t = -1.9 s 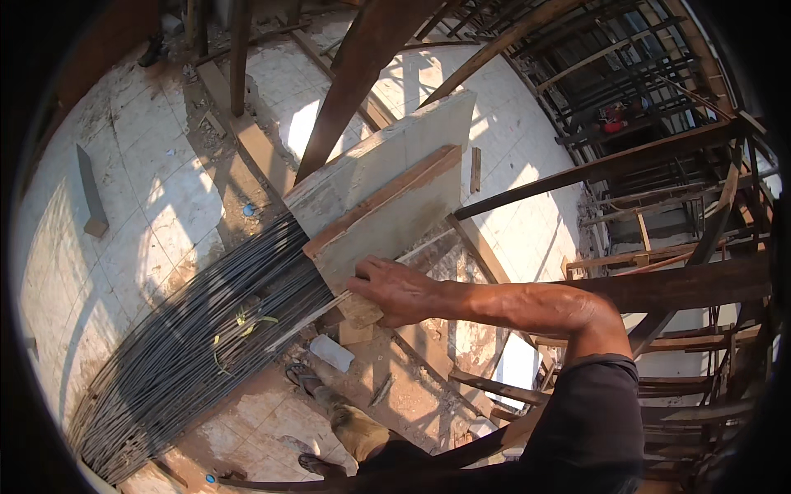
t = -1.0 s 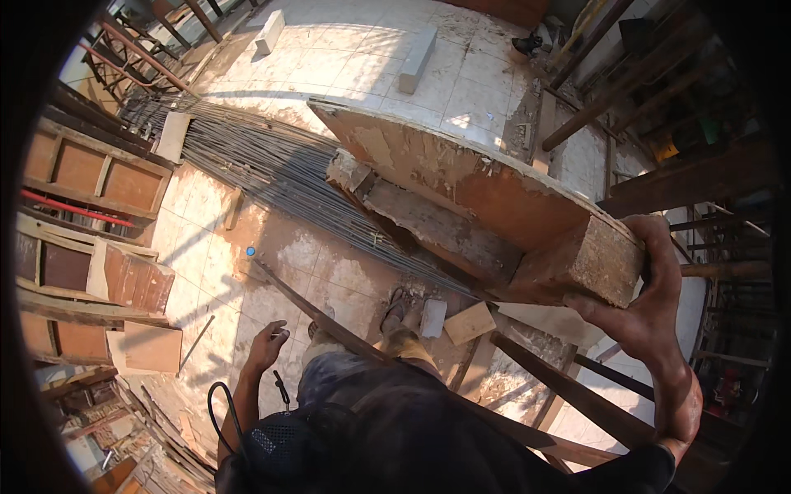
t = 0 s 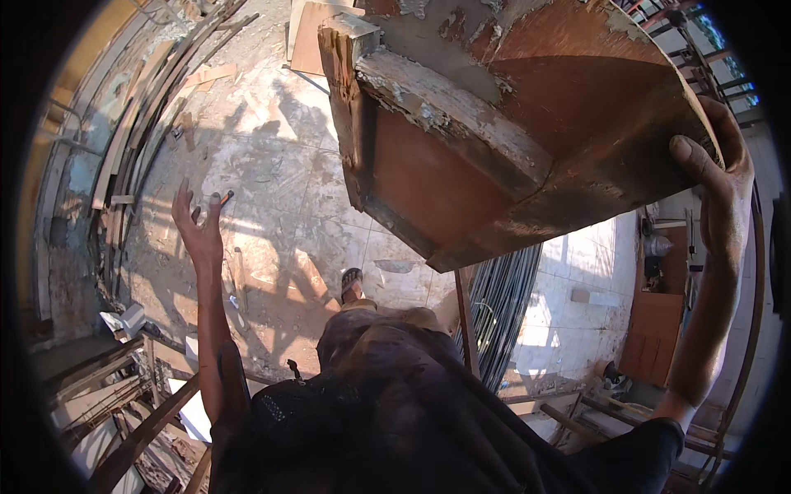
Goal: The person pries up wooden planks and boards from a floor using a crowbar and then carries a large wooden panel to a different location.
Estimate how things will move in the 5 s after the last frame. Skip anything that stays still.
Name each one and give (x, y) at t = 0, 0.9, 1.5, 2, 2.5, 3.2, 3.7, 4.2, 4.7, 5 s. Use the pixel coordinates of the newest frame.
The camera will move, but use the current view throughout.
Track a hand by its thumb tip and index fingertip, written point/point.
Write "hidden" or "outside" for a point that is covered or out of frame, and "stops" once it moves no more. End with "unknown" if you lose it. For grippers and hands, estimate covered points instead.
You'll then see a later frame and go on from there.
wood-framed plywood panel: (507, 130) (333, 202) (360, 223) (349, 190) (269, 210) (267, 285) (276, 297) (287, 295) stops
left hand: (219, 198)/(191, 186) (275, 230)/(269, 218) (385, 265)/(383, 240) (324, 212)/(318, 197) (216, 194)/(215, 209) (224, 334)/(231, 340) (243, 358)/(252, 361) (260, 360)/(274, 361) (258, 353)/(268, 352) (266, 363)/(269, 361)
right hand: (676, 143)/(688, 106) (328, 210)/(306, 189) (437, 245)/(412, 224) (401, 173)/(399, 130) (444, 247)/(443, 235) (429, 243)/(429, 233) (417, 259)/(418, 249) (408, 270)/(411, 260) (416, 270)/(419, 261) (425, 270)/(427, 262)

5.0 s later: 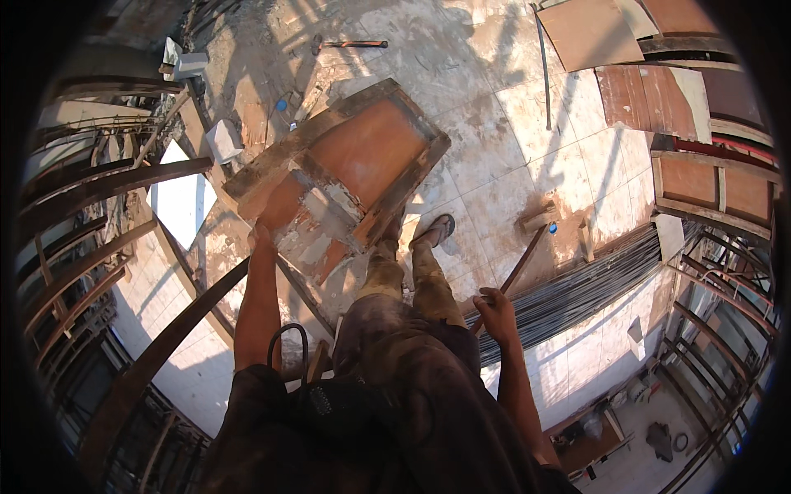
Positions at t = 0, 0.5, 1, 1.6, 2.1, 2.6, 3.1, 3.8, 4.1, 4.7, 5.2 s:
wood-framed plywood panel: (336, 173) (346, 186) (354, 180) (358, 161) stops
hammer with orange and black handle: (350, 44) (350, 44) (350, 44) (350, 44) (350, 44) (350, 44) (361, 42) (387, 39) (420, 43) (429, 49) (427, 51)
left hand: (262, 217)/(267, 216) (270, 245)/(273, 243) (278, 249)/(275, 243) (291, 221)/(289, 222) (390, 196)/(383, 199) (394, 92)/(388, 97) (404, 82)/(403, 89) (410, 88)/(410, 95) (423, 95)/(422, 102) (429, 105)/(429, 113) (428, 104)/(429, 112)
right hand: (478, 300)/(484, 292) (495, 323)/(496, 326) (502, 321)/(503, 324) (511, 274)/(508, 277) (567, 208)/(565, 213) (479, 102)/(481, 106) (368, 55)/(369, 44) (399, 60)/(407, 67) (427, 67)/(434, 70) (436, 73)/(441, 74) (438, 72)/(441, 73)

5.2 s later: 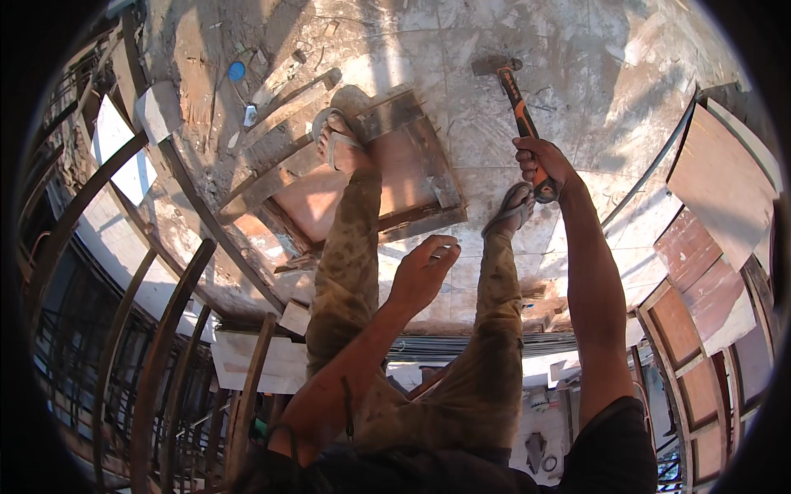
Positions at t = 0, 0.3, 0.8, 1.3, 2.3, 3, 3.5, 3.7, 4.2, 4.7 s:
wood-framed plywood panel: (336, 191) (336, 191) (336, 191) (376, 174) (340, 170) (338, 176) (340, 191) (324, 215) (305, 233) (301, 245)
hammer with orange and black handle: (523, 121) (488, 143) (519, 169) (515, 197) (541, 182) (522, 256) (572, 258) (561, 266) (497, 317) (464, 348)
left hand: (455, 251)/(453, 243) (453, 248)/(451, 241) (436, 227)/(427, 216) (413, 93)/(389, 82) (435, 176)/(391, 159) (447, 166)/(402, 162) (445, 208)/(402, 196) (425, 248)/(378, 233) (398, 294)/(351, 269) (386, 307)/(339, 278)
right hand: (516, 139)/(519, 144) (489, 162)/(496, 166) (503, 195)/(505, 200) (500, 226)/(503, 229) (529, 196)/(531, 191) (515, 275)/(515, 269) (557, 284)/(560, 276) (542, 300)/(544, 283) (492, 349)/(496, 324) (478, 379)/(482, 356)

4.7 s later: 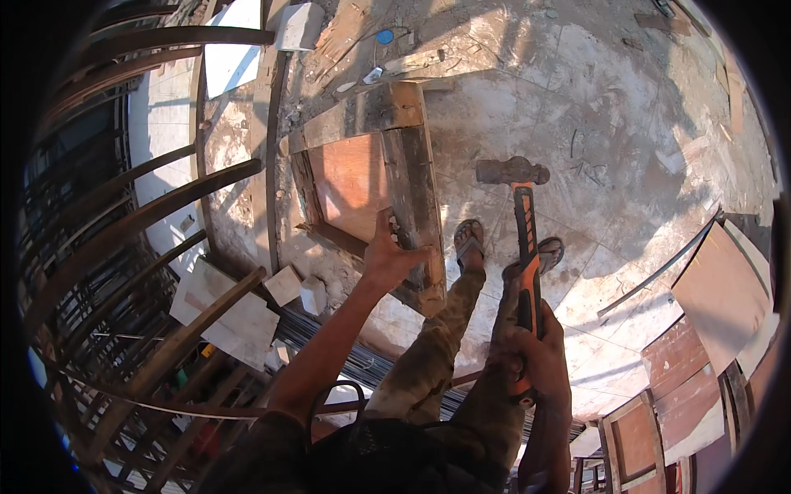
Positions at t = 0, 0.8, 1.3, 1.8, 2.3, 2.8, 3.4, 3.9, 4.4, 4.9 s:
wood-framed plywood panel: (361, 188) (382, 162) (400, 144) (418, 145) (396, 155) stops
hammer with orange and black handle: (529, 266) (582, 280) (627, 220) (603, 213) (601, 224) stops
long steel crowbar: (667, 264) (667, 264) (667, 264) (667, 264) (659, 272) (653, 270) (658, 289) (682, 316) (597, 336) (431, 294)
left hand: (432, 253)/(399, 212) (477, 198)/(439, 171) (481, 156)/(449, 138) (498, 204)/(490, 168) (419, 240)/(409, 228) (428, 277)/(419, 268) (594, 326)/(585, 310) (441, 295)/(442, 288) (567, 307)/(558, 305) (441, 313)/(430, 310)
right hand: (514, 330)/(520, 312) (560, 318)/(566, 314) (605, 256)/(616, 248) (596, 250)/(605, 245) (622, 285)/(627, 297) (623, 280)/(618, 284) (642, 296)/(636, 313) (654, 323)/(650, 339) (510, 386)/(506, 397) (484, 293)/(465, 278)

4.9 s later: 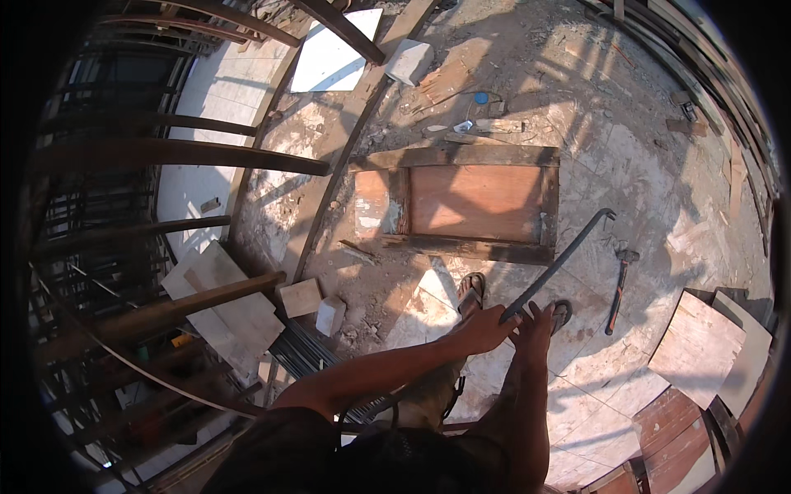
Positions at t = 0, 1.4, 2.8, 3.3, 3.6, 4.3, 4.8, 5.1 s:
long steel crowbar: (544, 279) (496, 296) (434, 239) (422, 225) (431, 210) (436, 211) (439, 224) (447, 244)
left hand: (519, 321)/(501, 324) (418, 388)/(415, 373) (376, 272)/(368, 270) (360, 253)/(358, 248) (366, 221)/(361, 218) (372, 221)/(365, 218) (336, 269)/(329, 267) (332, 311)/(319, 309)
right hand: (550, 311)/(528, 305) (501, 295)/(487, 302) (460, 257)/(449, 257) (459, 249)/(445, 248) (460, 230)/(446, 229) (456, 227)/(445, 229) (470, 251)/(464, 258) (470, 266)/(467, 275)

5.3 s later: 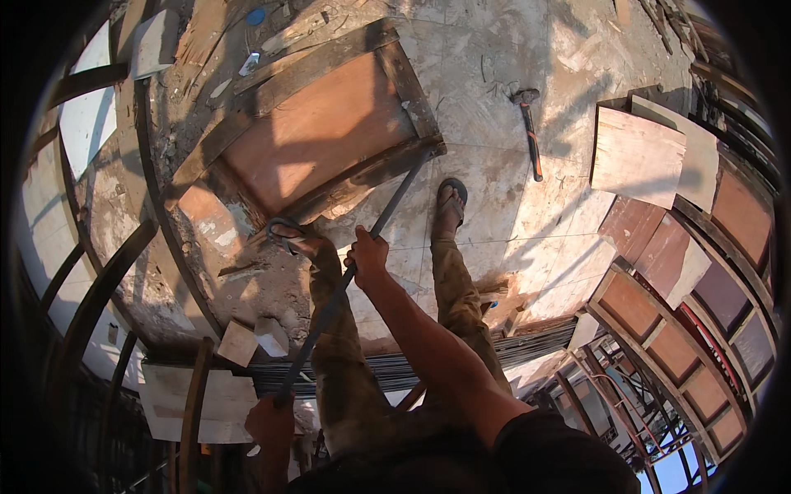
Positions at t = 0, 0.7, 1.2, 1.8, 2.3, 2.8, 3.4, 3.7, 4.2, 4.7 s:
hammer with orange and black handle: (531, 135) (519, 125) (491, 158) (378, 216) (361, 193) stops
long steel crowbar: (349, 274) (333, 260) (318, 265) (320, 266) (319, 257) (324, 209) (302, 199) (316, 198) (353, 234) (311, 216)
left hand: (290, 396)/(279, 405) (289, 434)/(270, 435) (275, 456)/(256, 465) (268, 471)/(243, 491) (251, 403)/(239, 408) (207, 299)/(204, 304) (196, 261)/(195, 262) (216, 267)/(213, 269) (271, 323)/(261, 329) (260, 377)/(256, 373)
right hand: (356, 225)/(359, 237) (513, 144)/(528, 137) (492, 141)/(490, 147) (379, 201)/(384, 203) (377, 181)/(377, 185) (370, 173)/(349, 179) (361, 160)/(343, 172) (356, 165)/(342, 179) (400, 175)/(390, 188) (348, 123)/(341, 134)

